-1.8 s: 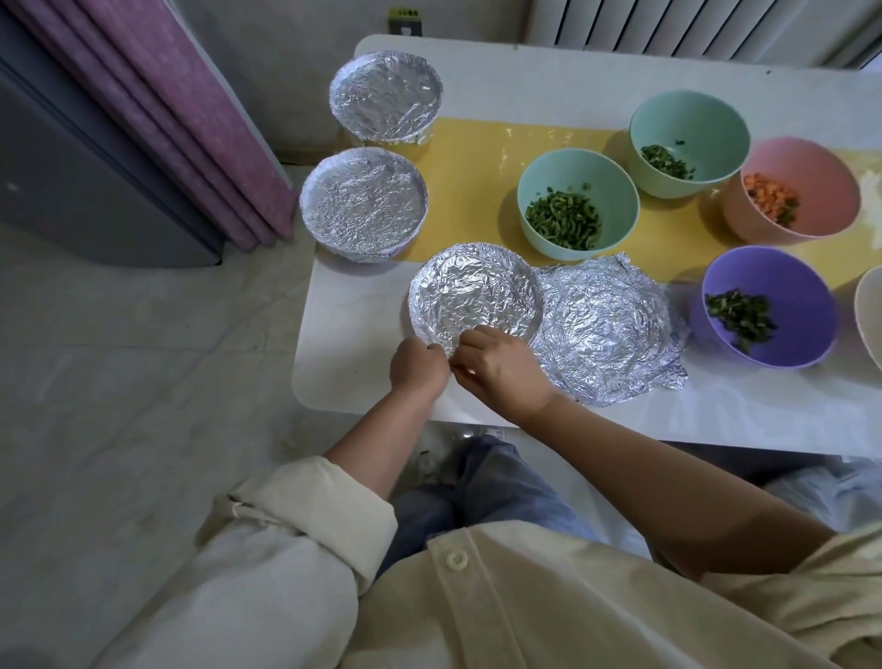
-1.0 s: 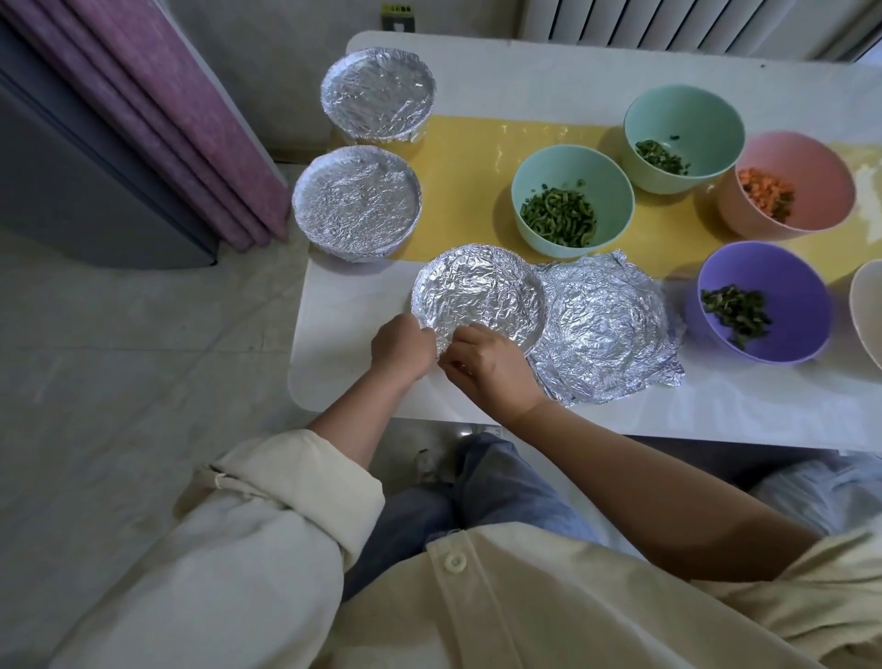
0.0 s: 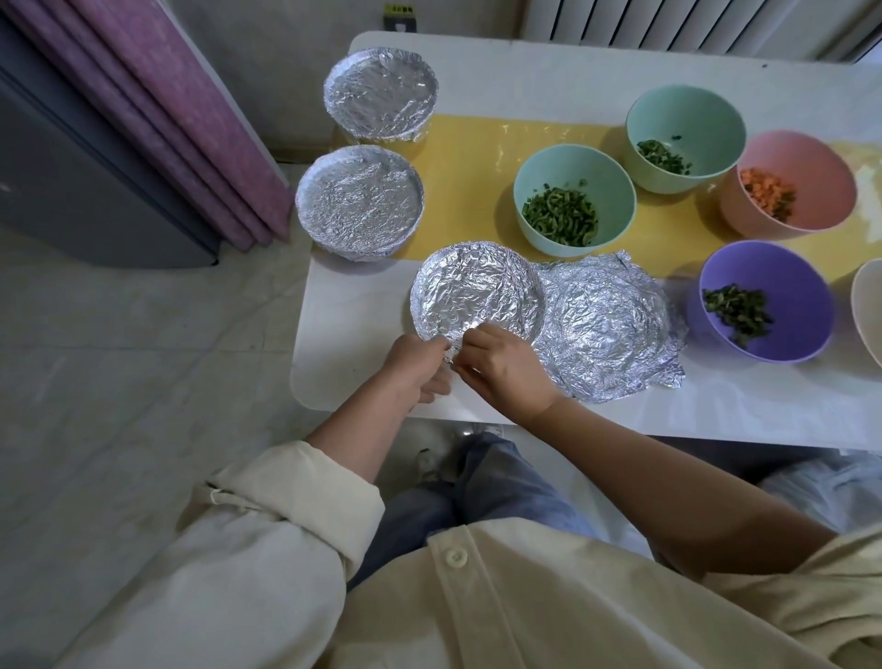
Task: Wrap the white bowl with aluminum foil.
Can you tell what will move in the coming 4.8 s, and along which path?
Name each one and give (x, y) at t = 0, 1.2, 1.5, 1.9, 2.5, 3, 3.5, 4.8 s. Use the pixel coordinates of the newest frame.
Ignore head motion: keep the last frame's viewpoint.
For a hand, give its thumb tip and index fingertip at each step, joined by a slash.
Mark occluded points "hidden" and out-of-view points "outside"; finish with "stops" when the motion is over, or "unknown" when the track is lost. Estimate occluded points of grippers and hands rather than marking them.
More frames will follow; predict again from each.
foil-covered white bowl: (477, 297) (469, 293) (465, 288) (463, 287) (463, 282) (464, 285) (464, 285) (447, 281)
left hand: (442, 346)/(448, 360) (417, 331)/(417, 346) (429, 312)/(416, 334) (426, 341)/(426, 340) (428, 340)/(427, 343) (415, 326)/(418, 343) (427, 317)/(422, 345) (414, 340)/(422, 351)
right hand: (454, 355)/(468, 368) (449, 367)/(454, 351) (453, 349)/(460, 357) (444, 351)/(447, 358) (440, 343)/(445, 352) (444, 348)/(448, 355) (431, 346)/(440, 350) (432, 339)/(442, 352)

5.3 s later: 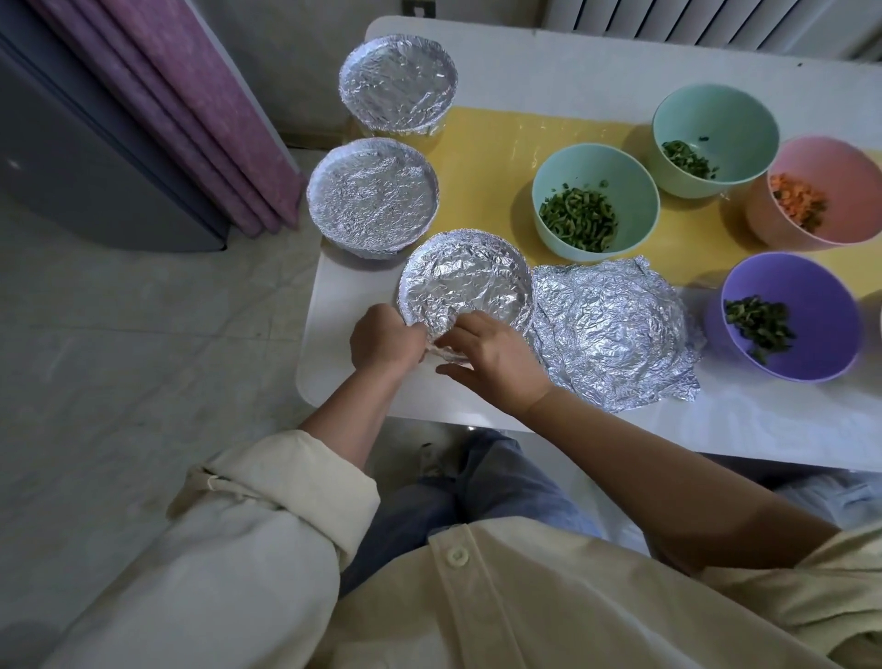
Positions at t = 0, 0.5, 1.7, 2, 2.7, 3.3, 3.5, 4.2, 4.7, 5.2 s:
foil-covered white bowl: (463, 288) (464, 286) (463, 282) (464, 280) (466, 288) (467, 279) (468, 279) (464, 284) (465, 281) (484, 294)
left hand: (424, 329)/(420, 344) (430, 342)/(438, 353) (432, 320)/(430, 348) (424, 335)/(436, 345) (421, 325)/(429, 333) (430, 335)/(441, 340) (433, 335)/(445, 346) (422, 319)/(426, 339) (435, 325)/(441, 349) (437, 341)/(448, 352)
right hand: (440, 366)/(449, 348) (448, 348)/(457, 357) (449, 345)/(457, 353) (445, 342)/(454, 353) (459, 354)/(464, 347) (446, 335)/(457, 345) (447, 337)/(456, 346) (469, 352)/(472, 339) (457, 343)/(460, 349) (464, 355)/(469, 361)

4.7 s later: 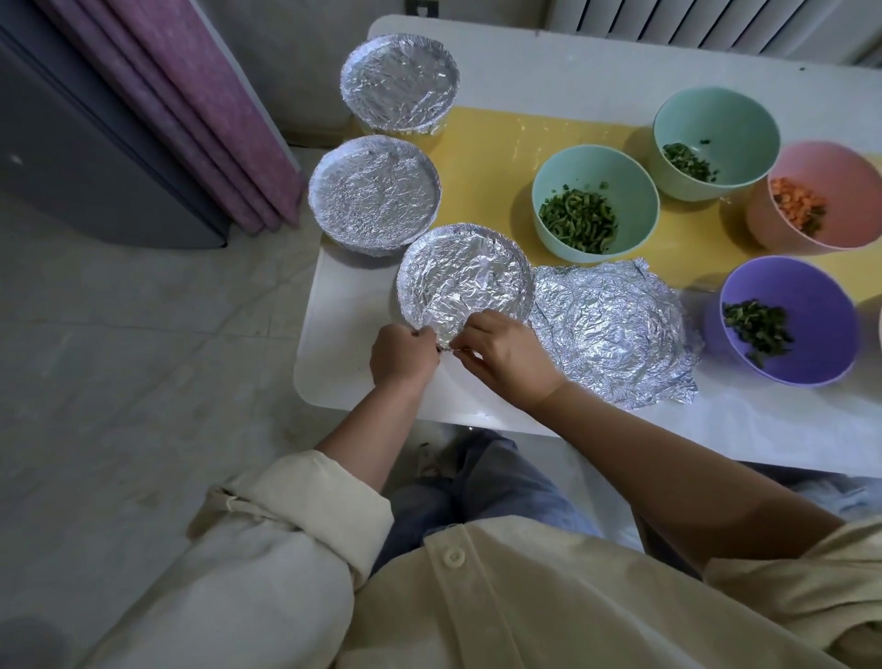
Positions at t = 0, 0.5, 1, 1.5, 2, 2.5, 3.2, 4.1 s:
foil-covered white bowl: (464, 281) (483, 295) (487, 298) (476, 304) (475, 298) (480, 298) (471, 305) (463, 303)
left hand: (433, 325)/(440, 350) (436, 342)/(446, 353) (435, 348)/(444, 350) (432, 341)/(437, 349) (435, 346)/(447, 357) (438, 348)/(449, 352) (426, 325)/(409, 309) (417, 331)/(412, 336)
right hand: (456, 343)/(459, 350) (462, 356)/(468, 362) (459, 359)/(467, 369) (474, 376)/(477, 363) (461, 361)/(464, 366) (459, 359)/(468, 367) (499, 366)/(500, 338) (516, 345)/(514, 356)

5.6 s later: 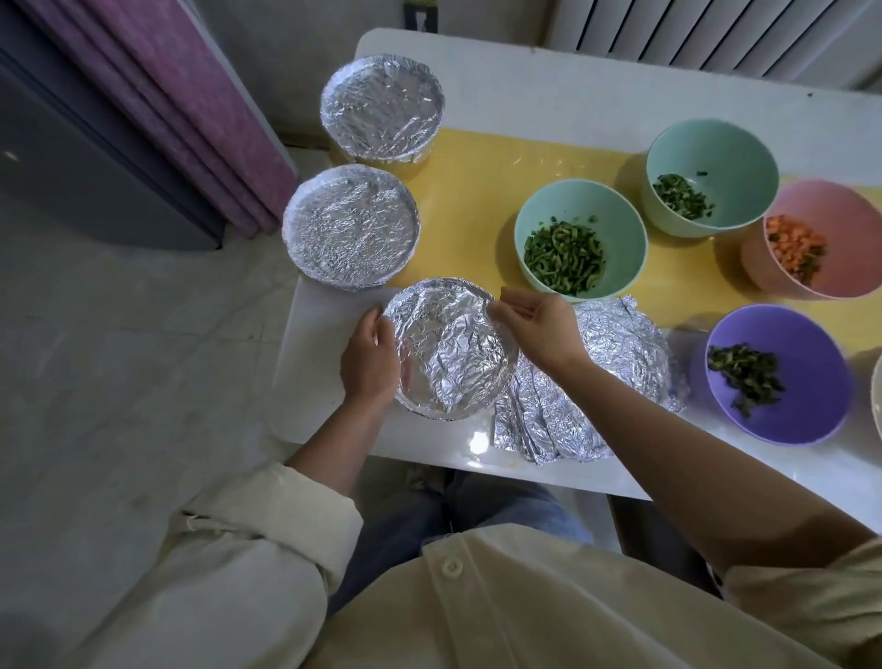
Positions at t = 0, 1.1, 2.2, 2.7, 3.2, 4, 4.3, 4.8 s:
left hand: (380, 318)/(383, 310) (388, 308)/(401, 308) (375, 318)/(387, 325) (367, 340)/(363, 370) (375, 358)/(372, 385) (370, 352)/(363, 364) (373, 355)/(378, 376) (377, 362)/(385, 370)
right hand: (491, 304)/(500, 309) (469, 291)/(456, 298) (502, 299)/(499, 283) (505, 341)/(501, 336) (496, 373)/(494, 383) (511, 359)/(499, 359) (503, 360)/(501, 358) (495, 394)/(498, 412)

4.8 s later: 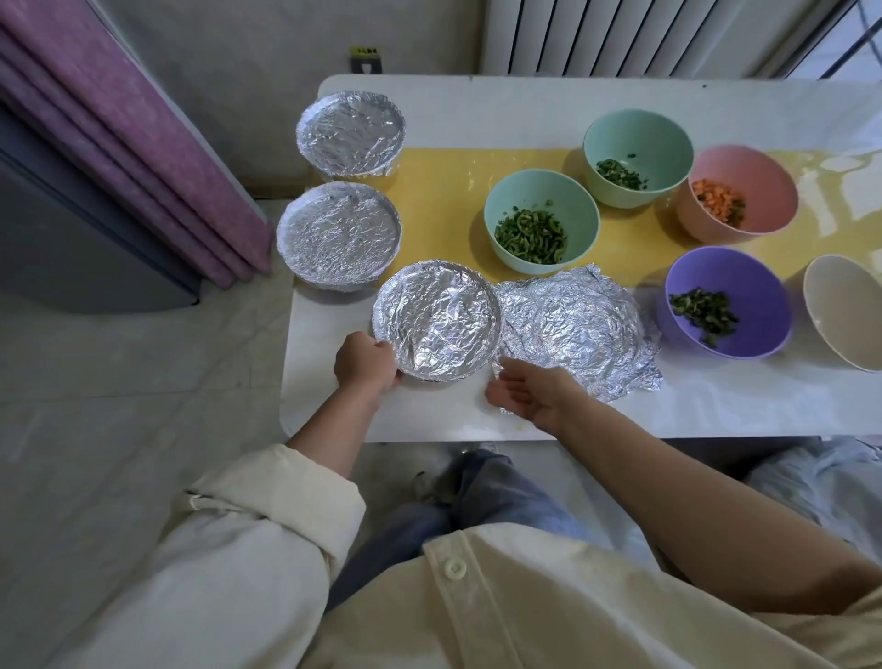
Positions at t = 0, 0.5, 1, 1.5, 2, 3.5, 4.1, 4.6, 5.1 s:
foil-covered white bowl: (437, 320) (440, 321) (440, 315) (436, 316) (437, 314) (501, 113) (498, 95) (487, 129) (483, 131)
left hand: (382, 351)/(390, 360) (387, 351)/(391, 353) (390, 332)/(390, 347) (402, 360)/(407, 362) (411, 372)/(421, 370) (455, 114)/(428, 140) (481, 125)/(463, 144) (447, 156)/(450, 156) (444, 157)/(449, 162)
right hand: (494, 361)/(500, 377) (469, 358)/(470, 373) (482, 379)/(476, 364) (452, 366)/(456, 376) (448, 367)/(452, 376) (551, 141)/(547, 141) (532, 120)/(531, 113) (528, 116)/(523, 129) (534, 113)/(532, 113)

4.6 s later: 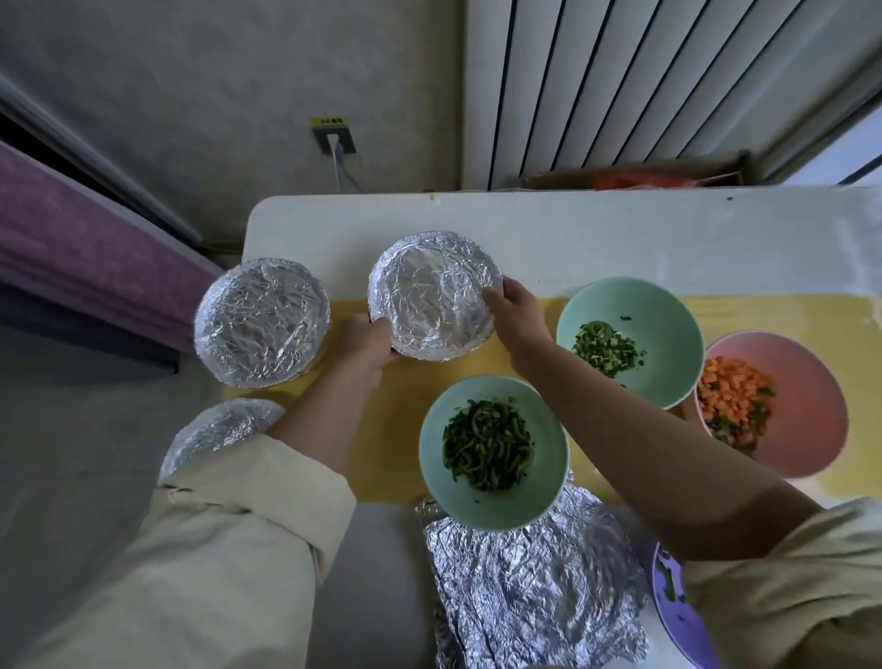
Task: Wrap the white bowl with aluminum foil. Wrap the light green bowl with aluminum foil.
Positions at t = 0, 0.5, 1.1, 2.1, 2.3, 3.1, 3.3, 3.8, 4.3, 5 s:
light green bowl of sliced green peppers: (493, 452) (493, 452) (493, 452) (391, 495) (385, 525) (349, 588) (345, 604) (338, 615) (340, 613) (360, 610)
crinkled aluminum foil sheet: (537, 586) (537, 586) (537, 586) (537, 586) (538, 588) (529, 605) (525, 607) (529, 611) (534, 625) (414, 625)
stack of aluminum foil sheets: (526, 599) (526, 599) (526, 599) (526, 599) (529, 610) outside outside stops
left hand: (384, 333)/(391, 324) (382, 329)/(390, 329) (406, 328)/(387, 352) (348, 545)/(343, 506) (340, 577)/(337, 541) (309, 642)/(315, 616) (312, 651)/(319, 642) (294, 661)/(302, 649) (292, 658)/(301, 644) (317, 649)/(323, 639)
right hand: (483, 289)/(480, 292) (492, 281)/(492, 269) (495, 312)/(504, 292) (462, 589)/(469, 533) (447, 636)/(483, 552) (478, 667)/(468, 653) (463, 658)/(480, 618) (460, 650)/(483, 607) (437, 659)/(452, 591) outside

